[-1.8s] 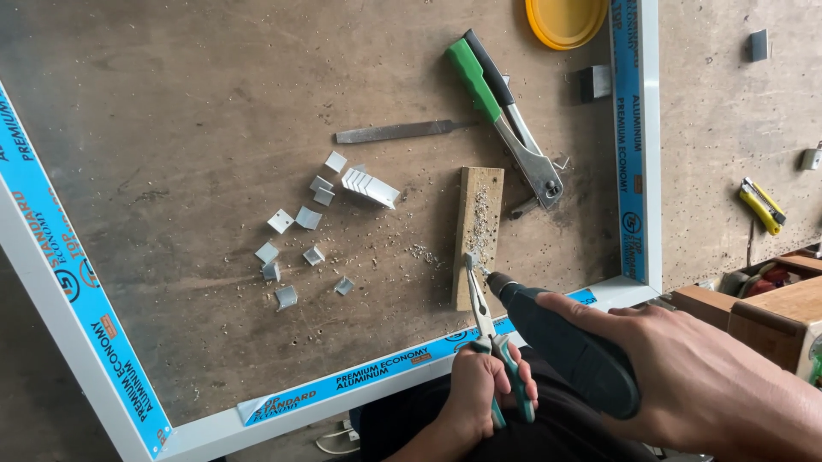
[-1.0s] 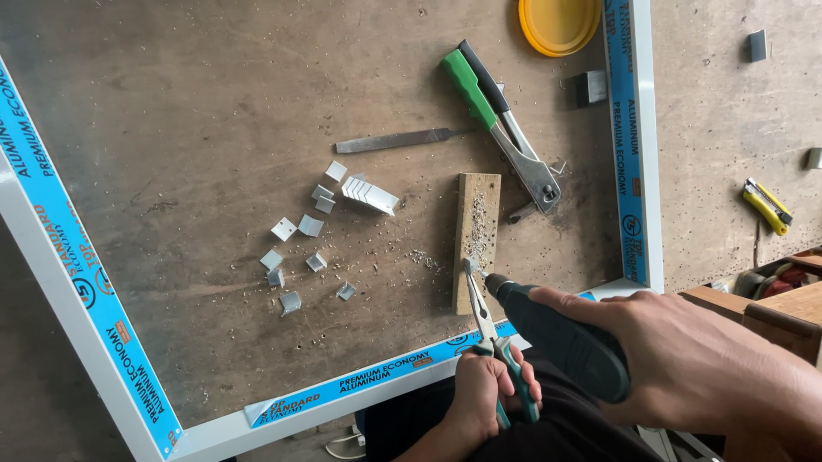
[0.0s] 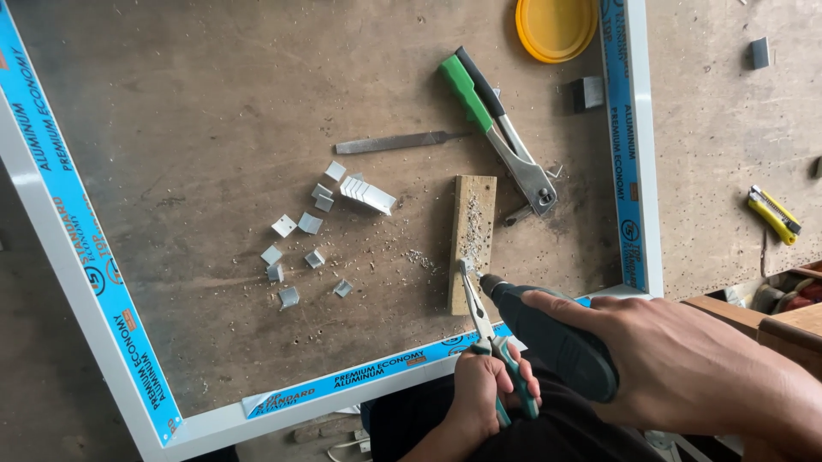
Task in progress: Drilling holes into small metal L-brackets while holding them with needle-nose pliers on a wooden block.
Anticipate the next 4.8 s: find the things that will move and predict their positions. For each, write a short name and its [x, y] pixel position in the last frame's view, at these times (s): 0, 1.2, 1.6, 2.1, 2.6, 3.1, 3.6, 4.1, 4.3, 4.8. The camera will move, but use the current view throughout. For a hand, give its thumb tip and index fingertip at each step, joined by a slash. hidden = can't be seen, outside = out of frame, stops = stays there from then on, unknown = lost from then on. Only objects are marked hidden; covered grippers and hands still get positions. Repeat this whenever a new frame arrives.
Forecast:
dark teal electric drill: [552, 336] [555, 273] [490, 249] [453, 260] [478, 262] stops
needle-nose pliers with teal handles: [485, 334] [332, 331] [211, 391] [158, 401] [185, 385] [215, 383] [233, 420] [227, 440] [229, 441] [236, 443]
small metal L-bracket: [465, 266] [289, 252] stops
small metal L-bracket: [324, 204] [324, 204] [324, 204] [324, 204] [324, 204] [307, 201] [240, 327] [247, 340] [245, 345] [242, 360]
left hand: [512, 386]/[515, 361] [343, 386]/[377, 333] outside/[271, 387] outside/[225, 409] outside/[239, 396] outside/[262, 404] outside/[273, 461] outside outside outside
right hand: [576, 397]/[525, 291] [577, 277]/[518, 243] [524, 210]/[476, 236] [474, 220]/[494, 196] [334, 190]/[337, 174] [305, 212]/[310, 215] [259, 328]/[251, 339] [275, 327]/[248, 355] [273, 328]/[241, 363] [245, 378]/[231, 380]

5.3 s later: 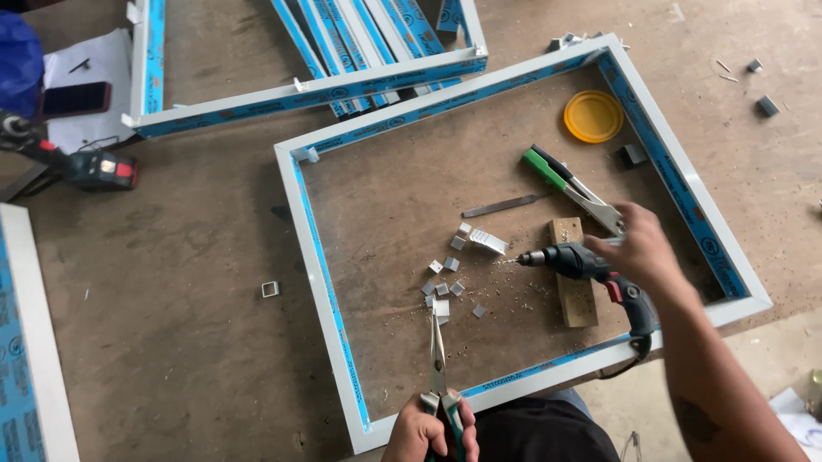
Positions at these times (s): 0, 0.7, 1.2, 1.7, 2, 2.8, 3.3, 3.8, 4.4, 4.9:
dark teal electric drill: [586, 263] [597, 261] [794, 251] [770, 338] [753, 349] [705, 342] [699, 351] [702, 355] [699, 354] [689, 347]
needle-nose pliers with teal handles: [439, 381] [516, 368] [561, 352] [596, 328] [604, 339] [605, 350] [610, 347] stops
small metal L-bracket: [442, 308] [495, 300] [538, 288] [584, 273] [589, 284] [583, 296] stops
left hand: [441, 442]/[468, 424] [543, 424]/[556, 396] [588, 406]/[600, 382] [616, 378]/[629, 362] [626, 383]/[639, 369] [634, 390]/[641, 377] [646, 389]/[649, 374] stops
right hand: [578, 244]/[603, 210] [606, 273]/[595, 260] [809, 264]/[758, 263] [810, 349]/[757, 302] [800, 378]/[727, 317] [741, 380]/[665, 315] [738, 389]/[665, 317] [735, 394]/[671, 319] [738, 394]/[667, 318] [717, 383]/[651, 309]

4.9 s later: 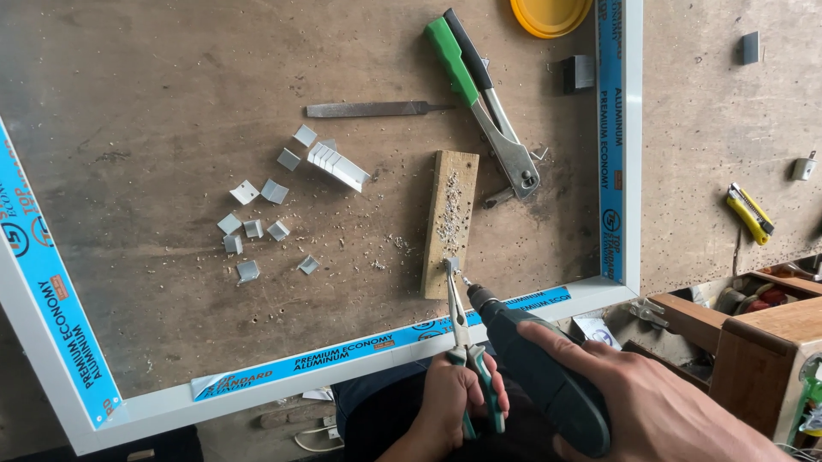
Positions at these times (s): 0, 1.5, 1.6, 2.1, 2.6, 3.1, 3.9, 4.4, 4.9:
dark teal electric drill: [542, 370] [547, 350] [545, 352] [541, 353] [543, 346] [543, 349] [597, 351] [567, 337] [557, 335]
right hand: [555, 442]/[518, 314] [535, 408]/[510, 302] [535, 406]/[509, 298] [535, 404]/[509, 300] [548, 404]/[508, 298] [548, 408]/[508, 305] [645, 405]/[566, 299] [616, 401]/[540, 290] [598, 401]/[530, 292]

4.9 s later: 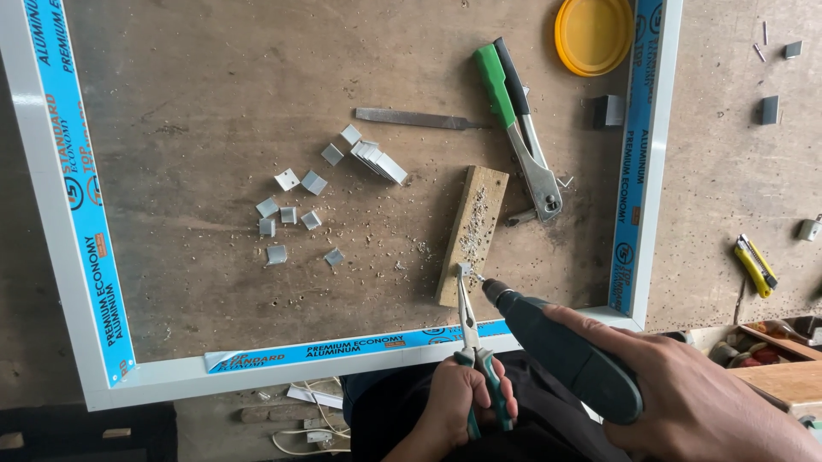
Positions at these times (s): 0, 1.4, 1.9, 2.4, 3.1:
dark teal electric drill: [570, 352] [548, 355] [552, 346] [562, 322] [558, 314]
right hand: [605, 418]/[546, 308] [584, 415]/[523, 307] [541, 400]/[516, 292] [575, 372]/[518, 272] [604, 369]/[519, 268]

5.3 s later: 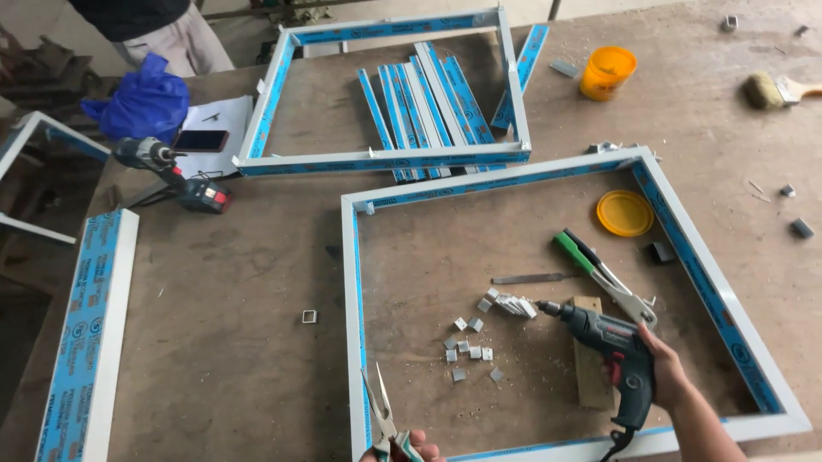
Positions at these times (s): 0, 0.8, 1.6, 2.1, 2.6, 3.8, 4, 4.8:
dark teal electric drill: [614, 341] [602, 337] [602, 337] [602, 337] [602, 337] [602, 337] [586, 326] [606, 344]
needle-nose pliers with teal handles: hidden [383, 409] [420, 407] [428, 413] [432, 419] [441, 436] [446, 438] [516, 443]
small metal L-bracket: [484, 305] [484, 305] [465, 325] [436, 347] [447, 345] [458, 359] [462, 365] [516, 368]
right hand: [639, 322]/[607, 334] [515, 314]/[513, 304] [471, 324]/[470, 320] [452, 340]/[443, 345] [452, 340]/[442, 336] [472, 355]/[462, 328] [573, 324]/[590, 296] [614, 358]/[610, 346]

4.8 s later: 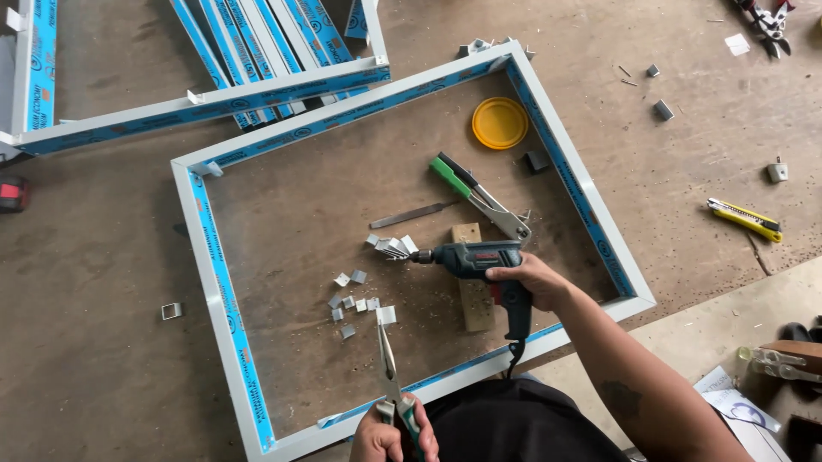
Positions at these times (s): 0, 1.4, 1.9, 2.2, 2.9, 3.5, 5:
dark teal electric drill: [485, 262] [570, 346] [558, 347] [560, 346] [540, 327] [540, 314] [538, 315]
needle-nose pliers with teal handles: [392, 388] [491, 359] [493, 358] [495, 359] [503, 360] stops
small metal L-bracket: [387, 314] [471, 305] [471, 306] [472, 306] [477, 308] stops
left hand: [405, 446]/[421, 421] [509, 399]/[521, 384] [517, 398]/[524, 382] [519, 401]/[526, 383] [527, 399]/[533, 384] [525, 401]/[534, 386] [534, 400]/[542, 381]
right hand: [489, 276]/[491, 262] [587, 375]/[550, 317] [578, 384]/[538, 314] [573, 384]/[535, 316] [534, 357]/[499, 294] [543, 335]/[497, 291] [543, 336]/[497, 295]

